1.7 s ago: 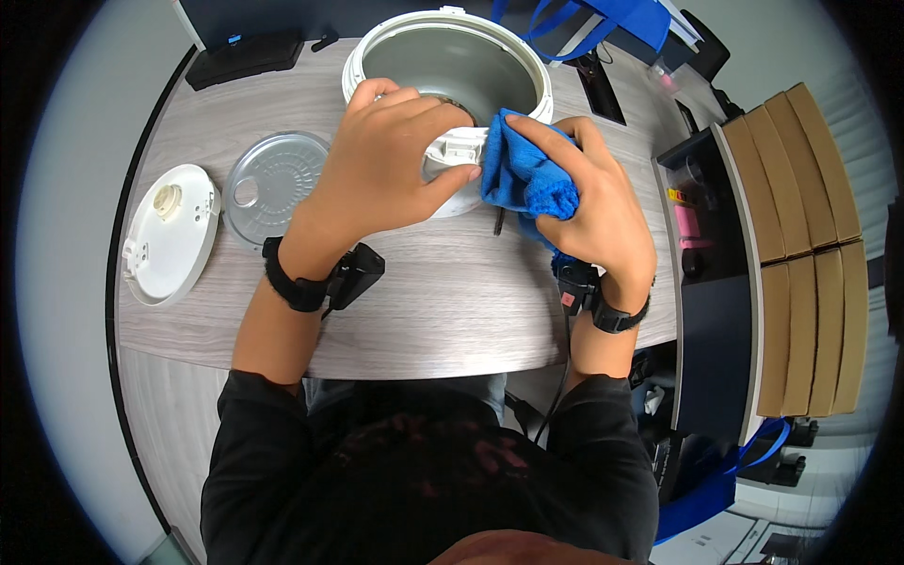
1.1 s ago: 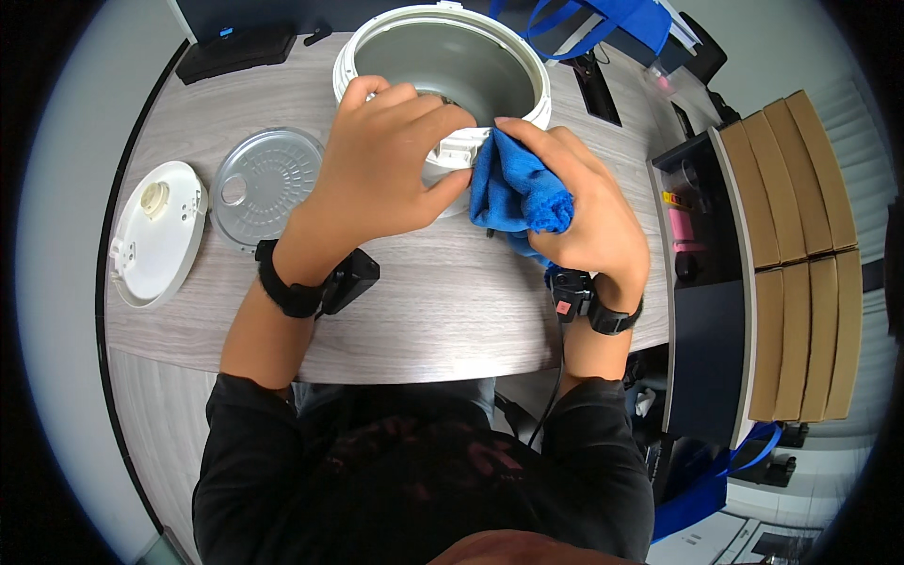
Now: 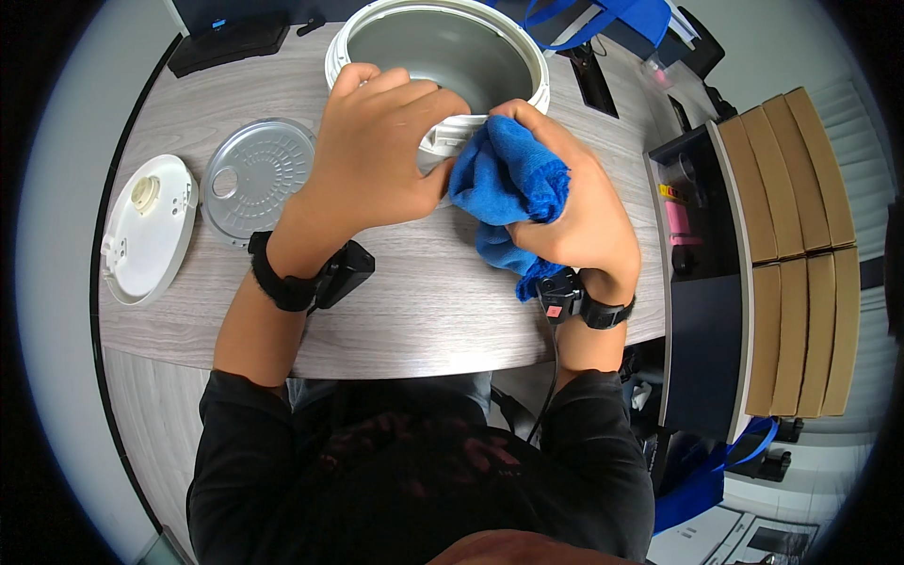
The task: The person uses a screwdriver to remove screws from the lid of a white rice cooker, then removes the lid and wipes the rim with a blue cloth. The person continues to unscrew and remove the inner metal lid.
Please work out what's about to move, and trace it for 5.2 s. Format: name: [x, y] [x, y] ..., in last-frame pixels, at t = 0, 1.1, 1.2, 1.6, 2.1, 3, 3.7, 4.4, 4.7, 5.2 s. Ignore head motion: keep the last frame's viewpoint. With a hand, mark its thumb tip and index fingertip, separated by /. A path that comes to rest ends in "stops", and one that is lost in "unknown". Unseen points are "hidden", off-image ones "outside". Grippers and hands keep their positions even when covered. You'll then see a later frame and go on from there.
white rice cooker body: [438, 89] [438, 97] [436, 99] [437, 100] stops
blue cloth: [508, 178] [538, 170] [552, 160] [551, 160] [539, 171] [529, 181] [553, 160] [544, 169] [550, 176] [500, 199]
left hand: [448, 153]/[459, 120] [441, 170]/[433, 136] [435, 176]/[427, 140] [440, 178]/[428, 140] [439, 179]/[428, 140] [446, 185]/[433, 140] stops
right hand: [516, 218]/[494, 118] [549, 189]/[519, 116] [556, 182]/[530, 109] [567, 188]/[543, 95] [548, 195]/[528, 117] [542, 209]/[510, 131] [561, 181]/[542, 109] [551, 188]/[526, 118] [556, 196]/[524, 126] [506, 207]/[466, 152]

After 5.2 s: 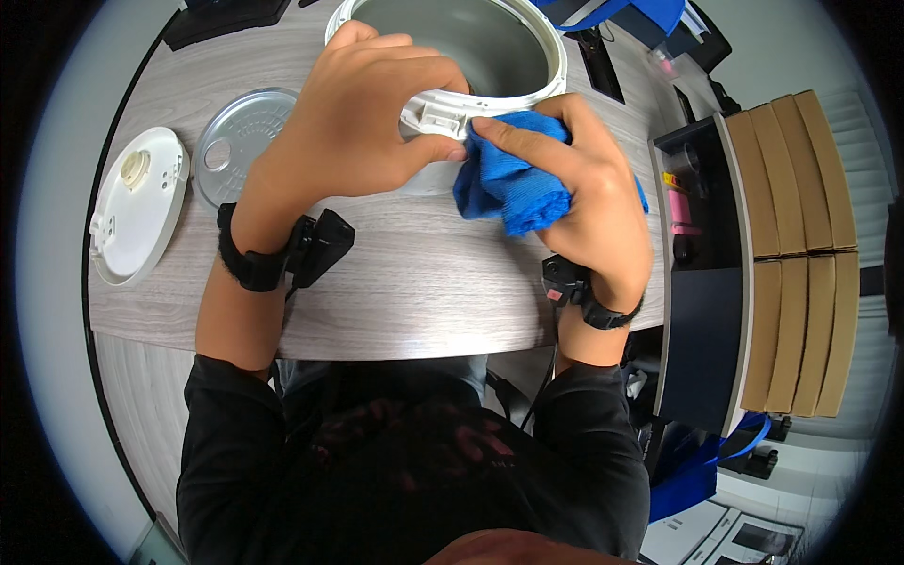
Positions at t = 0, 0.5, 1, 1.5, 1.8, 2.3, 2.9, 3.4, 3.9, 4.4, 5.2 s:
blue cloth: [513, 174] [519, 178] [546, 179] [545, 175] [532, 168] [536, 162] [516, 170] [520, 167] [564, 145] [526, 156] [566, 135]
left hand: [448, 155]/[446, 104] [452, 160]/[451, 106] [457, 160]/[452, 107] [456, 153]/[451, 104] [458, 148]/[449, 93] [457, 149]/[450, 96] [460, 150]/[454, 95] [462, 147]/[456, 95] [459, 144]/[453, 95] [454, 136]/[458, 96] [456, 136]/[454, 97]
right hand: [518, 183]/[481, 123] [532, 198]/[488, 131] [557, 210]/[524, 134] [555, 200]/[522, 136] [552, 190]/[519, 120] [549, 178]/[525, 119] [533, 180]/[506, 123] [538, 181]/[508, 122] [568, 165]/[550, 99] [538, 175]/[512, 107] [571, 157]/[555, 91]

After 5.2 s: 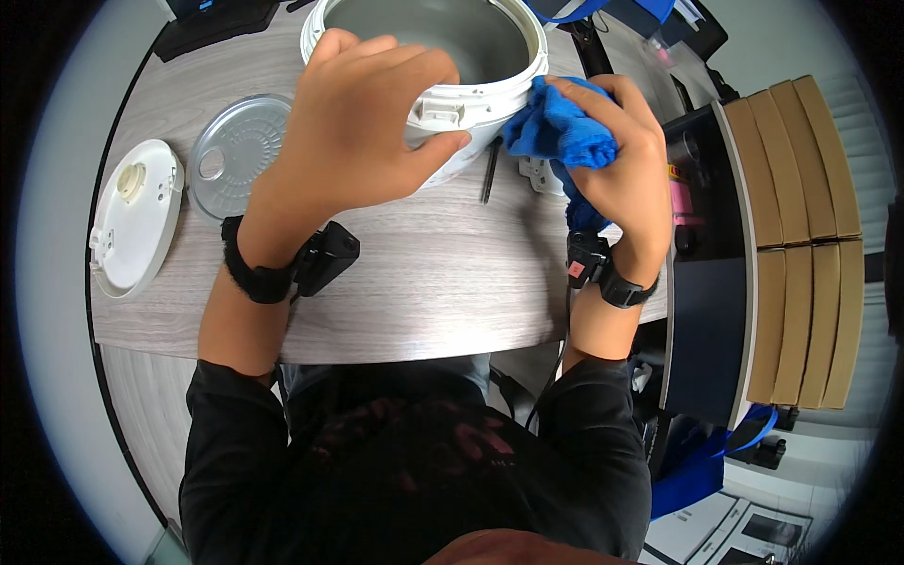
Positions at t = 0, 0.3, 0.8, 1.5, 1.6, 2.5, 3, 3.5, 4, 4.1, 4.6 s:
blue cloth: [558, 129] [513, 152] [533, 141] [531, 143] [551, 135] [535, 144] [533, 144] [537, 143] [549, 144] [557, 131] [563, 122]
right hand: [565, 151]/[544, 84] [536, 172]/[499, 104] [554, 154]/[522, 95] [551, 160]/[519, 97] [565, 149]/[541, 85] [548, 160]/[518, 102] [545, 159]/[513, 102] [543, 154]/[515, 99] [541, 150]/[525, 94] [551, 141]/[538, 88] [569, 138]/[547, 77]

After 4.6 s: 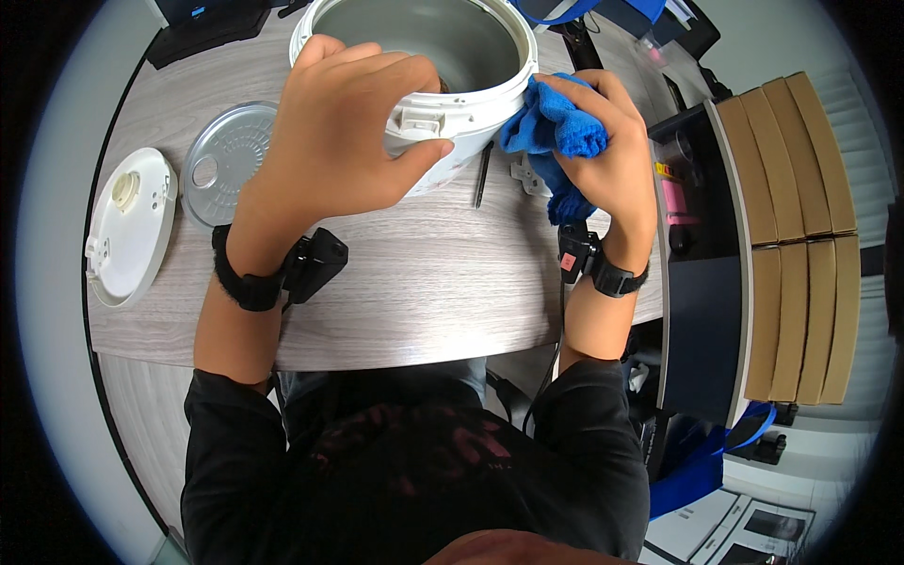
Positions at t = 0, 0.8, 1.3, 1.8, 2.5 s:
left hand: [435, 139]/[424, 106] [446, 146]/[435, 105] [452, 145]/[440, 107] stops
right hand: [561, 140]/[537, 79] [562, 122]/[539, 59] [576, 121]/[535, 70] [567, 143]/[520, 84] [563, 110]/[520, 68]

